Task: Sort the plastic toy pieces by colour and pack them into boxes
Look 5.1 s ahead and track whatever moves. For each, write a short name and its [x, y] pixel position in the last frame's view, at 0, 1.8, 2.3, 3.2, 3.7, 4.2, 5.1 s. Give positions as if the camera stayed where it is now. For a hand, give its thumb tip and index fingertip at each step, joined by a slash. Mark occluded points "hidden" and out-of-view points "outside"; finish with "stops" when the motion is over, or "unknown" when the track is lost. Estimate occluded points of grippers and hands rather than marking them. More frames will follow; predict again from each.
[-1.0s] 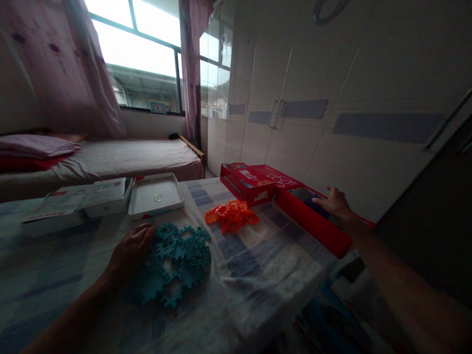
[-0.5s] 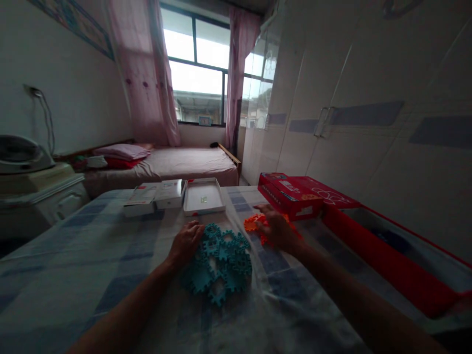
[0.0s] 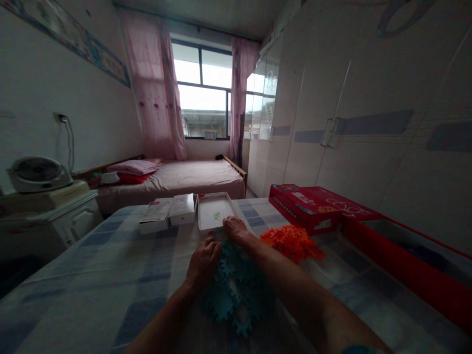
white, teal and red shoebox lid: [216, 211] [444, 250] [446, 256] [450, 268] stops
small white box base: [183, 213] [183, 213] [183, 213] [183, 213] [187, 205] [187, 208] [322, 264]
flat white lid with QR code: [182, 204] [182, 204] [182, 204] [182, 204] [184, 200] [185, 201] [299, 257]
left hand: [220, 243]/[223, 249] [216, 249]/[219, 248] [218, 249]/[220, 249] [204, 221]/[204, 215] [194, 216]/[197, 207] [198, 219]/[197, 215] [346, 330]/[346, 312]
right hand: [229, 225]/[224, 224] outside unknown

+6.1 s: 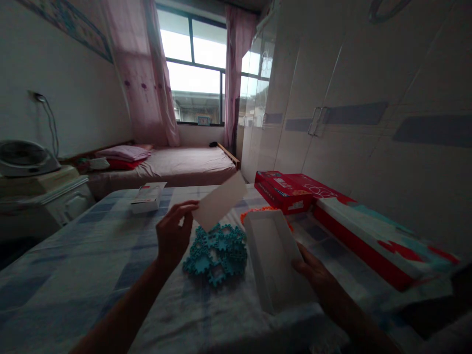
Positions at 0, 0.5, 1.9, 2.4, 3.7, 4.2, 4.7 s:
small white box base: [275, 258] [329, 249] [321, 246] stops
flat white lid with QR code: [220, 202] hidden [183, 222] stops
bunch of orange plastic pieces: [267, 220] [267, 220] [268, 219] [268, 217] [331, 246] [337, 254] [337, 254]
right hand: [296, 257]/[285, 238] [345, 244]/[337, 244] [260, 222]/[259, 213] [264, 218]/[261, 210] [334, 248]/[330, 248] [259, 223]/[263, 209] [262, 222]/[263, 213]

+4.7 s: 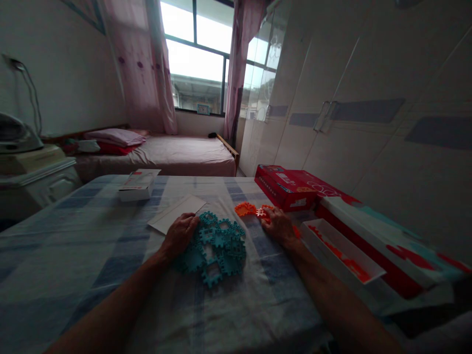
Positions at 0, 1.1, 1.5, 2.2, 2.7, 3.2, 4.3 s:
handful of orange plastic pieces: [270, 213] [280, 206] [336, 223] [343, 251] [352, 259] stops
few orange plastic pieces: hidden [291, 232] [291, 232] [291, 232] [291, 232] [289, 219] [264, 208]
right hand: [263, 219]/[264, 209] [278, 208]/[278, 200] [332, 227]/[331, 216] [337, 247]/[332, 250] [302, 236]/[293, 224] [291, 223]/[288, 225] [259, 211]/[263, 205]

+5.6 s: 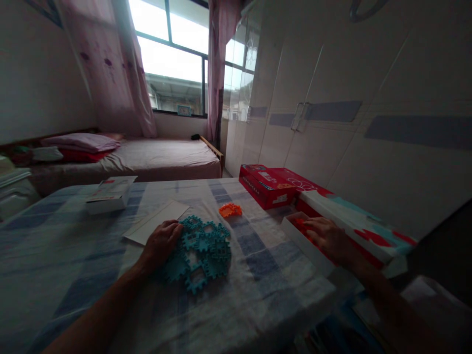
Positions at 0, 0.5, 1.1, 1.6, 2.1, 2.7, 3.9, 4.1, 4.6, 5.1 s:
small stack of orange plastic pieces: [230, 210] [229, 209] [237, 202] [311, 230] [311, 230] hidden hidden hidden hidden hidden
orange plastic gear piece: hidden hidden hidden hidden hidden hidden [305, 215] [317, 217] [323, 220] [323, 235]
right hand: [306, 228]/[299, 224] [226, 206]/[236, 203] [242, 205]/[241, 196] [325, 230]/[321, 219] [322, 235]/[316, 227] [318, 231]/[312, 230] [313, 211]/[307, 209] [322, 214]/[317, 213] [332, 216]/[328, 215] [320, 231]/[316, 231]

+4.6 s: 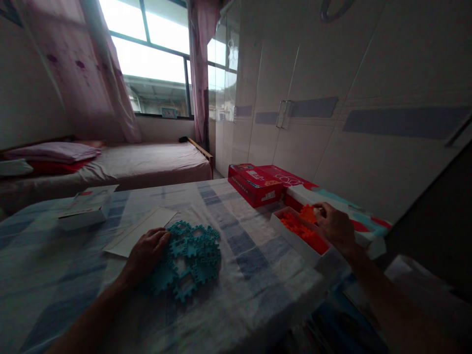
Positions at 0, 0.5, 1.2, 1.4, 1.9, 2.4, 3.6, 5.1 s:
orange plastic gear piece: [309, 213] [310, 228] hidden hidden hidden hidden hidden hidden
right hand: [316, 209]/[313, 208] [307, 224]/[303, 224] [292, 224]/[287, 221] [295, 221]/[293, 217] [297, 230]/[293, 224] [300, 221]/[295, 220] [289, 226]/[283, 224] [297, 215]/[296, 215]

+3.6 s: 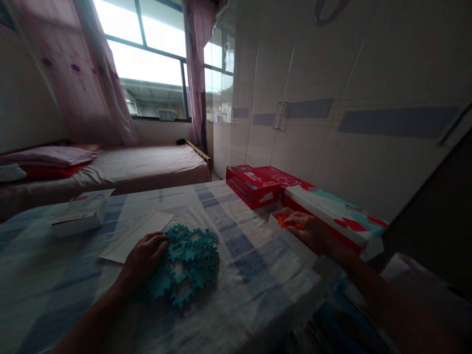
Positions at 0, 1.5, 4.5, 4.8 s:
flat white lid with QR code: [137, 236] [137, 236] [164, 213] [210, 235]
left hand: [166, 242]/[168, 240] [166, 243]/[168, 241] [145, 240]/[150, 243] [183, 258]/[191, 261]
right hand: [286, 227]/[281, 225] [295, 215]/[293, 216] [280, 234]/[274, 220] [226, 260]/[220, 240]

